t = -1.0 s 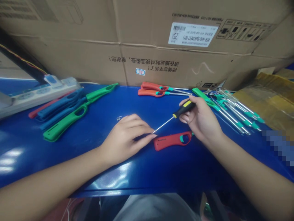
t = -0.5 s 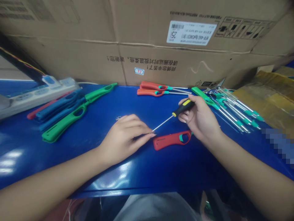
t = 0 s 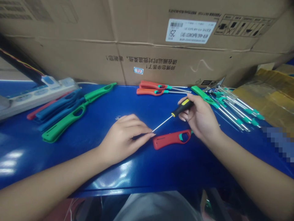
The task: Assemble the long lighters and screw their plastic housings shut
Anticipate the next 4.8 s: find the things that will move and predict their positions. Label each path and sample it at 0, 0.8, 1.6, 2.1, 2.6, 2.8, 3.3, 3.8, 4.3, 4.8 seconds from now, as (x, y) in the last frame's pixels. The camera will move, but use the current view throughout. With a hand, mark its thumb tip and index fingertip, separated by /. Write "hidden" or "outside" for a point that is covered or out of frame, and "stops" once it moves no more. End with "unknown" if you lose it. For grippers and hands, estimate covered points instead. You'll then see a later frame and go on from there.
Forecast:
black and yellow screwdriver: (180, 109) (185, 119) (184, 114) (184, 115) (185, 115) (185, 115) (184, 116) (184, 118) (184, 119) (186, 119)
left hand: (152, 136)/(154, 134) (154, 139)/(155, 139) (157, 152)/(163, 136) (156, 151)/(163, 138) (157, 151)/(164, 138) (157, 151)/(163, 138) (158, 151)/(164, 138) (158, 152)/(164, 139) (158, 152)/(164, 139) (164, 150)/(173, 139)
right hand: (185, 92)/(181, 103) (174, 126)/(171, 115) (176, 122)/(180, 93) (174, 126)/(180, 96) (176, 122)/(180, 96) (175, 122)/(179, 97) (174, 124)/(178, 98) (173, 129)/(180, 103) (171, 133)/(182, 105) (170, 127)/(171, 107)

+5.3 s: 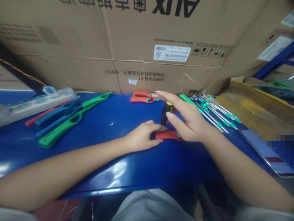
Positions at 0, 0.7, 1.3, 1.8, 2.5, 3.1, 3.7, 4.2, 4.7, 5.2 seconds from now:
black and yellow screwdriver: (166, 114) (164, 113) (172, 118) (167, 114) (167, 116) (169, 119) (165, 118) (172, 122) (167, 115) (165, 116)
right hand: (165, 115)/(154, 95) (166, 110)/(156, 98) (163, 119)/(158, 105) (169, 114)/(156, 98) (174, 111)/(158, 99) (166, 118)/(160, 109) (166, 113)/(159, 109) (164, 122)/(160, 117) (174, 107)/(159, 103) (165, 115)/(158, 105)

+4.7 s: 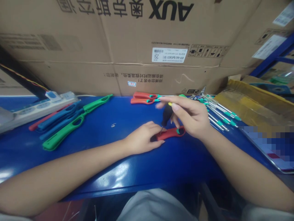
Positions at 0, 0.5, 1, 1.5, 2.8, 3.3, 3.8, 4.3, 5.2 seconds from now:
black and yellow screwdriver: (167, 115) (165, 116) (167, 118) (167, 121) (171, 116) (169, 117) (198, 88) (192, 101) (188, 107)
red long lighter: (171, 133) (170, 133) (170, 133) (171, 134) (171, 133) (168, 135) (157, 125) (147, 100) (148, 98)
left hand: (164, 142)/(166, 136) (164, 142)/(166, 136) (164, 142)/(166, 136) (164, 142)/(166, 136) (165, 141)/(165, 137) (164, 140)/(163, 139) (142, 132)/(145, 131) (138, 105)/(137, 104) (141, 102)/(142, 96)
right hand: (174, 107)/(159, 103) (165, 115)/(158, 105) (167, 115)/(158, 108) (167, 119)/(156, 116) (160, 122)/(162, 116) (159, 124)/(159, 116) (186, 91)/(189, 90) (190, 105)/(186, 103) (184, 111)/(184, 107)

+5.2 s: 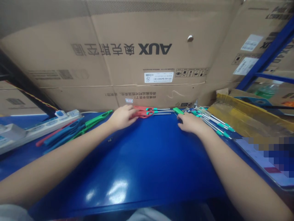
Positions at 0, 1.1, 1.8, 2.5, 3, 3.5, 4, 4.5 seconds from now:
green lighter housing half: (98, 118) (106, 113) (141, 146) (148, 137) (143, 139) stops
green lighter housing half: hidden (107, 115) (141, 149) (148, 142) (136, 150) stops
metal lighter nozzle with wires: hidden hidden hidden hidden hidden (205, 118) (186, 112) (157, 139)
left hand: (137, 117)/(138, 111) (106, 118)/(105, 115) (138, 152)/(143, 142) (139, 147)/(141, 135) (141, 146)/(142, 142) (137, 146)/(141, 143) (127, 146)/(136, 144) (136, 149)/(139, 145)
right hand: (177, 123)/(178, 120) (161, 127)/(158, 124) (156, 152)/(159, 152) (161, 133)/(163, 137) (154, 145)/(163, 143) (198, 120)/(200, 120) (182, 114)/(185, 113) (152, 142)/(157, 143)

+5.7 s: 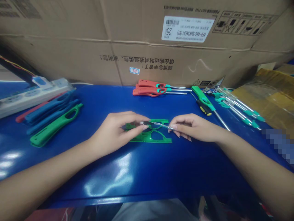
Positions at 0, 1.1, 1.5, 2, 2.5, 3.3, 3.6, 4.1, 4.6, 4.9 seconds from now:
metal lighter nozzle with wires: (174, 128) (175, 131) (176, 132) (178, 132) (177, 134) (173, 137) (173, 137) (172, 141) stops
left hand: (147, 127)/(150, 122) (147, 124)/(150, 122) (148, 126)/(150, 124) (151, 130)/(151, 126) (151, 132)/(152, 128) (156, 128)/(156, 131) (158, 138)/(158, 131) (156, 141)/(160, 136) (155, 142)/(162, 144) (155, 143)/(162, 143)
right hand: (169, 127)/(171, 133) (169, 137)/(169, 136) (170, 137)/(167, 134) (170, 135)/(165, 135) (168, 140)/(167, 139) (159, 140)/(160, 142) (162, 139)/(163, 141) (158, 147)/(163, 148) (161, 147)/(161, 148) (162, 143)/(163, 146)

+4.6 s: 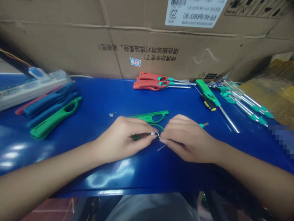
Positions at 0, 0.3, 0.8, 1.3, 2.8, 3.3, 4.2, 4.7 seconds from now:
left hand: (156, 137)/(163, 139) (156, 138)/(163, 138) (156, 145)/(163, 146) (157, 156)/(166, 155) (159, 133)/(158, 136) (157, 135)/(162, 134) (156, 137)/(156, 140) (159, 136)/(163, 132)
right hand: (163, 142)/(162, 143) (163, 138)/(164, 141) (164, 133)/(164, 137) (161, 141)/(161, 147) (160, 137)/(160, 137) (161, 135)/(162, 139) (161, 135)/(161, 138) (164, 133)/(162, 136)

